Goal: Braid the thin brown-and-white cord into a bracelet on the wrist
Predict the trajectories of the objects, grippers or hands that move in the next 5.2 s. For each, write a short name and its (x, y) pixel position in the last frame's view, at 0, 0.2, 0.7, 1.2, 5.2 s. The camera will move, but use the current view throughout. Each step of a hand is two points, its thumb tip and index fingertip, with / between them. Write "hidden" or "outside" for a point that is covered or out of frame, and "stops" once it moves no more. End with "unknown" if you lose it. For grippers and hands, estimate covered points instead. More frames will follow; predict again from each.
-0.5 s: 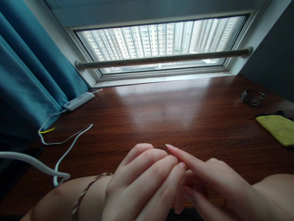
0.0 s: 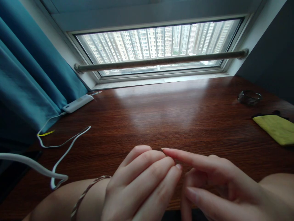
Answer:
right hand: (189, 190)/(168, 148) (192, 188)/(164, 155) (200, 138)/(170, 168) (200, 148)/(164, 175) (183, 183)/(152, 166)

